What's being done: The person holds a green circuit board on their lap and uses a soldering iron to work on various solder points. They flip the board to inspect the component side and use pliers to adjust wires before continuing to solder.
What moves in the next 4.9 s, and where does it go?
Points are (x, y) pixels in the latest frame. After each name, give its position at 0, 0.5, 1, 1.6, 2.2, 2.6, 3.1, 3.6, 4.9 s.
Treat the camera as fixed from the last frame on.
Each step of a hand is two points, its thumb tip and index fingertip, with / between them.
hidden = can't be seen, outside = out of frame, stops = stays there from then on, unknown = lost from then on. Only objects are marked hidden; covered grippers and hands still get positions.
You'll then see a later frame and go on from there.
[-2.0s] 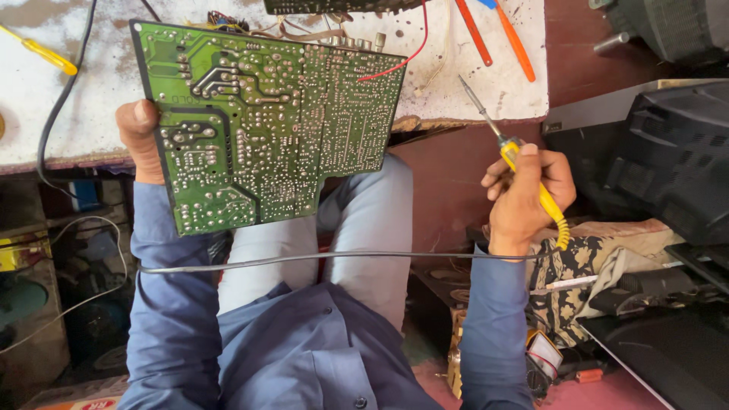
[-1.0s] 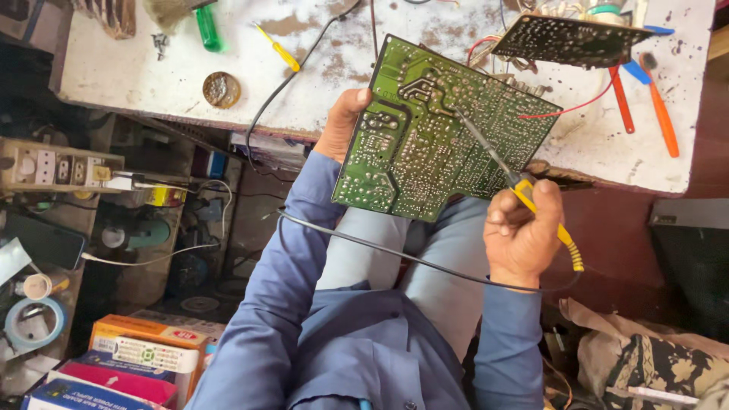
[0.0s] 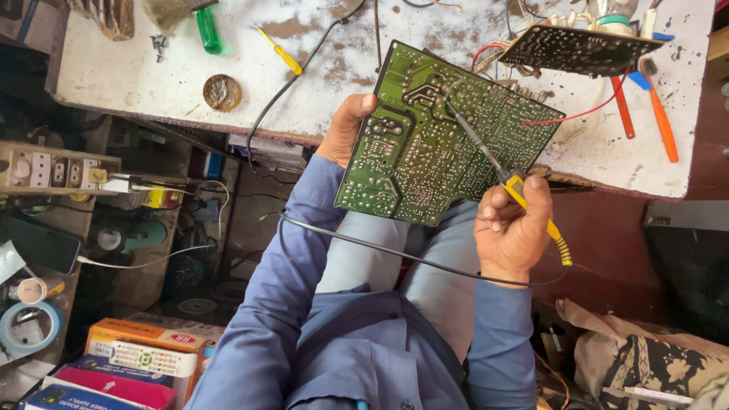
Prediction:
yellow soldering iron: (515, 188) (495, 195) (500, 194) (498, 196) (465, 207) (471, 209) stops
right hand: (540, 181)/(523, 188) (517, 193)/(503, 199) (523, 192)/(507, 198) (521, 192)/(498, 199) (489, 215)/(457, 207) (495, 216)/(468, 214) stops

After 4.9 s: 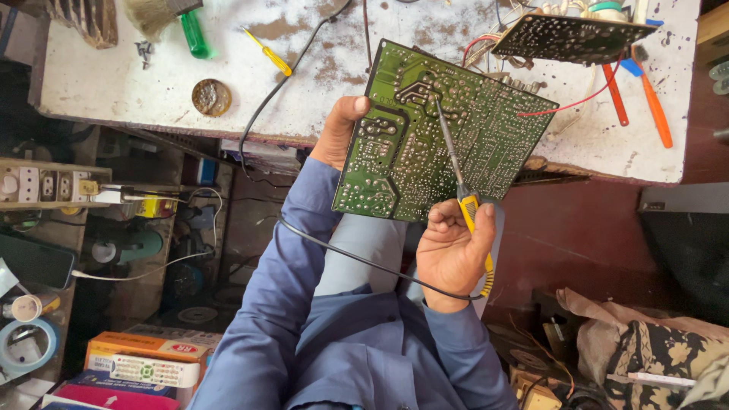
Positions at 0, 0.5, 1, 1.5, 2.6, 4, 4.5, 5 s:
right hand: (493, 210)/(463, 207) (497, 208)/(469, 204) (494, 207)/(465, 205) (481, 212)/(469, 207) (488, 215)/(485, 205) (470, 207)/(477, 195) (478, 215)/(485, 200) (477, 213)/(481, 199)

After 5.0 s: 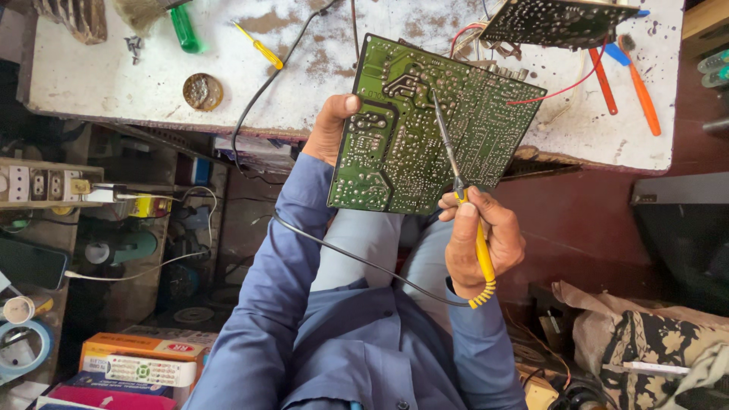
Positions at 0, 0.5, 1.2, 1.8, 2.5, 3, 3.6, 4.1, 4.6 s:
yellow soldering iron: (464, 198) (461, 202) (473, 202) (509, 178) (546, 159) (497, 201) (495, 221) (481, 216) (469, 215)
left hand: (356, 101)/(396, 100) (356, 103)/(396, 103) (353, 98)/(394, 99) (356, 97)/(394, 98) (358, 99)/(394, 96) (359, 88)/(382, 92) (355, 97)/(369, 90) (360, 104)/(399, 103) (358, 108)/(398, 106)
right hand: (469, 205)/(473, 191) (466, 208)/(471, 196) (480, 208)/(484, 196) (529, 171)/(512, 178) (572, 147)/(554, 153) (497, 207)/(501, 183) (501, 227)/(503, 206) (478, 222)/(490, 212) (465, 221)/(476, 210)

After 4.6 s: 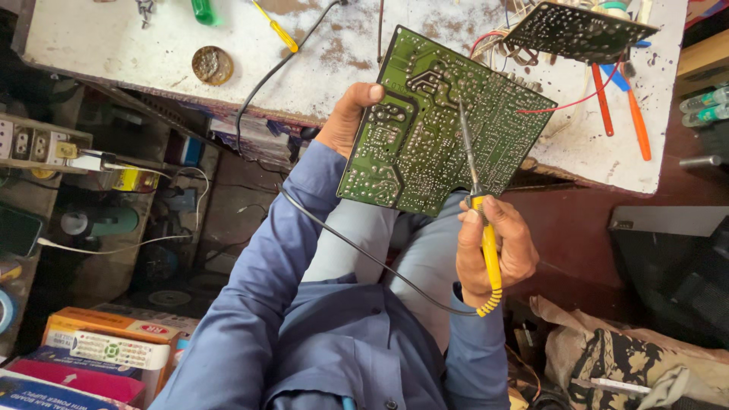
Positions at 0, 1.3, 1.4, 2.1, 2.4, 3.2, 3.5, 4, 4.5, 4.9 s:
large green and brown circuit board: (441, 123) (440, 123) (440, 123) (439, 123) (438, 123) (447, 98) (452, 67) (440, 72) (422, 71) (455, 91)
yellow soldering iron: (480, 204) (501, 187) (503, 185) (496, 201) (570, 218) (559, 243) (547, 210) (480, 189) (190, 93) (120, 47)
left hand: (380, 89)/(418, 93) (380, 91)/(418, 94) (380, 91)/(418, 94) (380, 88)/(419, 91) (378, 90)/(418, 94) (373, 55)/(399, 54) (378, 25)/(405, 30) (378, 20)/(392, 38) (355, 54)/(367, 60) (383, 91)/(388, 81)
right hand: (475, 210)/(488, 199) (506, 194)/(508, 183) (507, 192)/(509, 181) (501, 207)/(513, 195) (598, 225)/(574, 222) (589, 275)/(575, 239) (565, 220)/(558, 192) (493, 121)/(495, 88) (84, 132)/(52, 69) outside

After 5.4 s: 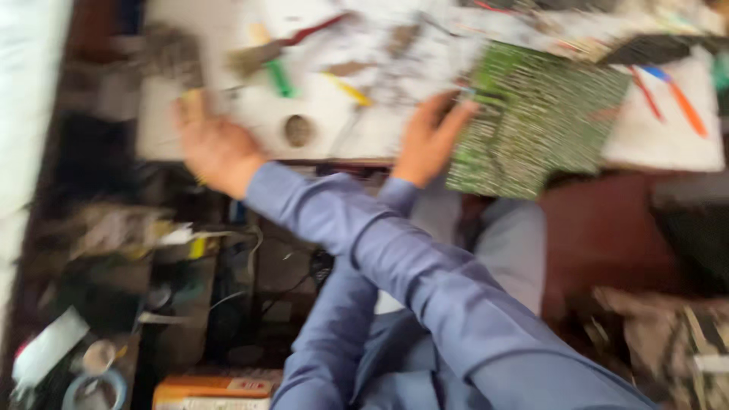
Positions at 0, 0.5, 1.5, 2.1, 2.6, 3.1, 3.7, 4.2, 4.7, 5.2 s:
large green and brown circuit board: (535, 120) (545, 123) (552, 178) (535, 164) (500, 124) (489, 118) (509, 126) (506, 129) (505, 135) (499, 139)
yellow soldering iron: (194, 105) (197, 173) stops
white connector with wires: hidden hidden (533, 96) (533, 96) (533, 96) (537, 90) (526, 102) (520, 111) (504, 115) (504, 141)
left hand: (472, 112)/(461, 95) (466, 92)/(473, 105) (434, 124)/(446, 148) (463, 151)/(450, 149) (456, 133)/(445, 141) (462, 113)/(451, 127) (508, 108)/(504, 87) (512, 125)/(514, 100) (499, 148)/(490, 130) (474, 196)/(486, 138)
right hand: (201, 135)/(177, 94) (621, 154)/(627, 148) (713, 242)/(635, 182) (682, 224)/(617, 167) (610, 137)/(597, 151) (542, 88)/(542, 78) (536, 109)/(540, 95) (531, 113)/(530, 98) (514, 108)/(526, 103) (508, 142)/(515, 129)

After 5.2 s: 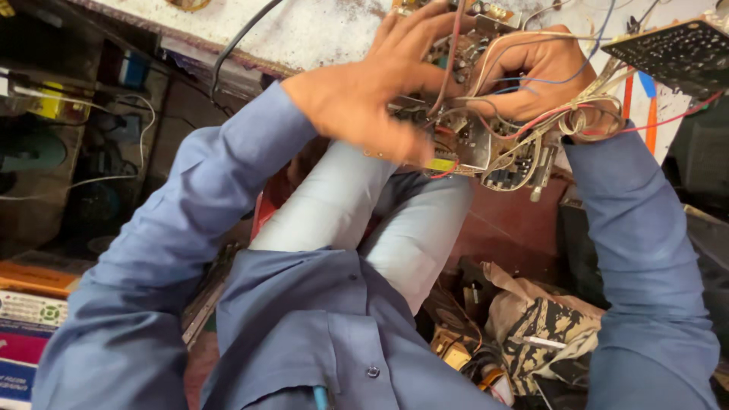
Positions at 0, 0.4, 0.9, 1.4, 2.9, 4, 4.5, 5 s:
large green and brown circuit board: (467, 102) (449, 100) (443, 101) (438, 102) (454, 97) (469, 116) (476, 114) (474, 112)
white connector with wires: (466, 105) (444, 106) (441, 105) (439, 107) (438, 110) (461, 102) stops
left hand: (414, 164)/(451, 95) (410, 174)/(427, 71) (415, 163)/(417, 67) (416, 161)/(413, 68) (414, 164)/(423, 69) (418, 170)/(432, 87) (402, 183)/(429, 77) (401, 173)/(420, 75)
right hand: (471, 107)/(484, 94) (452, 108)/(477, 107) (451, 107)/(462, 100) (447, 113)/(463, 107) (447, 124)/(447, 109) (599, 138)/(588, 113) (592, 108)/(595, 88) (628, 118)/(623, 111)

